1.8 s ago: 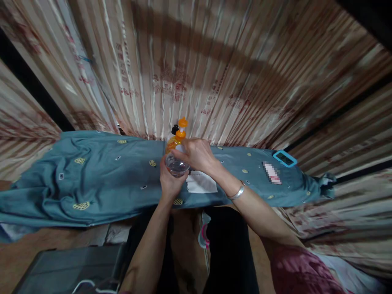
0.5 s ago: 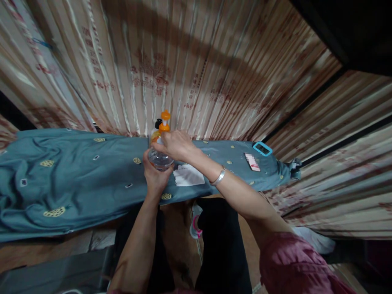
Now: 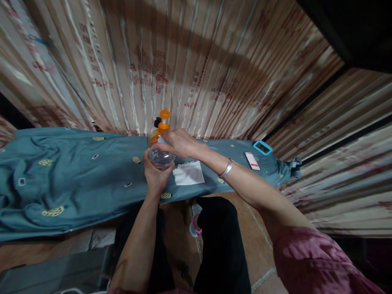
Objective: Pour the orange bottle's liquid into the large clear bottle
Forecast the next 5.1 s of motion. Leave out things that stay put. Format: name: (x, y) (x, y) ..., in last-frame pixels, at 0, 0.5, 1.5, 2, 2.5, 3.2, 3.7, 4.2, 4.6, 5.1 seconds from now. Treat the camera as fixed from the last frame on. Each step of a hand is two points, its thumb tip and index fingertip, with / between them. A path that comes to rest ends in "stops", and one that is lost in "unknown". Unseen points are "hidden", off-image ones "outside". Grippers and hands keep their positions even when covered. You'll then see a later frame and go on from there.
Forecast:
translucent orange bottle: (156, 137) (156, 137) (156, 137) (156, 137) (160, 136) (200, 155) (197, 154) (194, 157) stops
orange pump head with tube: (164, 125) (164, 125) (164, 125) (164, 125) (167, 123) (208, 137) stops
left hand: (173, 163)/(150, 149) (172, 163)/(149, 149) (174, 164)/(146, 147) (174, 165)/(140, 146) (175, 165)/(141, 147) (207, 170)/(190, 147) (201, 165)/(189, 152) stops
right hand: (153, 144)/(164, 144) (158, 150)/(160, 139) unknown

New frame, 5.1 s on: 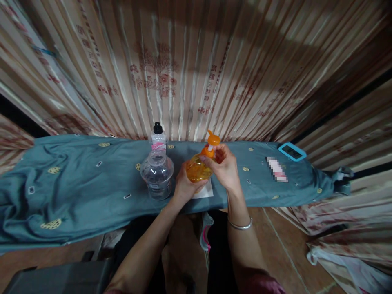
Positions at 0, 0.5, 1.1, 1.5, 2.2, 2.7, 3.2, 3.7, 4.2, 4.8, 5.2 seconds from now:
translucent orange bottle: (198, 169) (198, 168) (198, 169) (198, 169) (199, 168) (200, 168) (201, 169) (200, 170) (201, 174) (210, 200) (210, 200)
orange pump head with tube: (209, 151) (209, 150) (209, 151) (210, 149) (236, 121) (380, 104) (286, 176) (243, 173) (242, 172) (248, 181) (248, 181)
left hand: (206, 180)/(192, 163) (207, 180)/(192, 163) (206, 180)/(192, 163) (206, 180)/(192, 163) (207, 179)/(193, 162) (207, 179)/(193, 162) (205, 178)/(193, 160) (205, 180)/(190, 158) (205, 184)/(187, 156) (195, 209)/(173, 186) (174, 180)/(136, 160)
right hand: (201, 157)/(209, 150) (202, 159)/(206, 151) (204, 160)/(207, 147) (205, 154)/(206, 148) (224, 130)/(230, 119) (370, 116)/(359, 110) (281, 173)/(282, 167) (236, 171)/(240, 168) (236, 172)/(241, 168) (214, 192)/(222, 179) (190, 213)/(195, 198)

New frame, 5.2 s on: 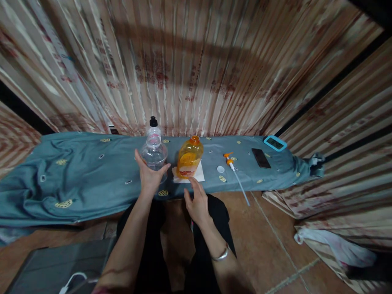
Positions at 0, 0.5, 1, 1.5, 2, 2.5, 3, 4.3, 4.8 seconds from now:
large clear bottle with silver and orange label: (154, 156) (151, 163) (173, 179) (203, 176) (219, 172) (219, 174) (219, 178) (228, 182) (232, 183)
left hand: (168, 165)/(135, 148) (165, 167)/(144, 156) (186, 189)/(169, 172) (220, 193)/(205, 165) (199, 161)/(178, 135) (196, 162)/(185, 148) (197, 163)/(186, 148) (196, 166)/(186, 148) (196, 167)/(188, 148)
right hand: (182, 190)/(187, 179) (173, 192)/(174, 186) (192, 186)/(190, 183) (209, 190)/(198, 188) (230, 189)/(215, 181) (231, 190)/(221, 183) (230, 194)/(224, 188) (238, 210)/(243, 194) (242, 213)/(246, 195)

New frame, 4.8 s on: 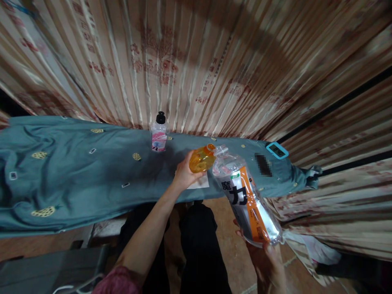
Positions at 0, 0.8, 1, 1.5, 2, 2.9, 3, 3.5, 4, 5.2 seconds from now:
right hand: (263, 240)/(260, 213) (265, 243)/(257, 214) (266, 246)/(257, 215) (265, 250)/(260, 215) stops

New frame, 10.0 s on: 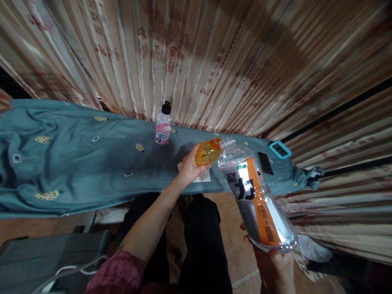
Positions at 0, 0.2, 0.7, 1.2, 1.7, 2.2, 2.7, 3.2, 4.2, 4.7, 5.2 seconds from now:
right hand: (270, 243)/(266, 212) (269, 243)/(266, 212) (269, 243)/(268, 209) (269, 242)/(267, 209) (268, 241)/(265, 211) (270, 244)/(266, 210) (278, 244)/(268, 209) stops

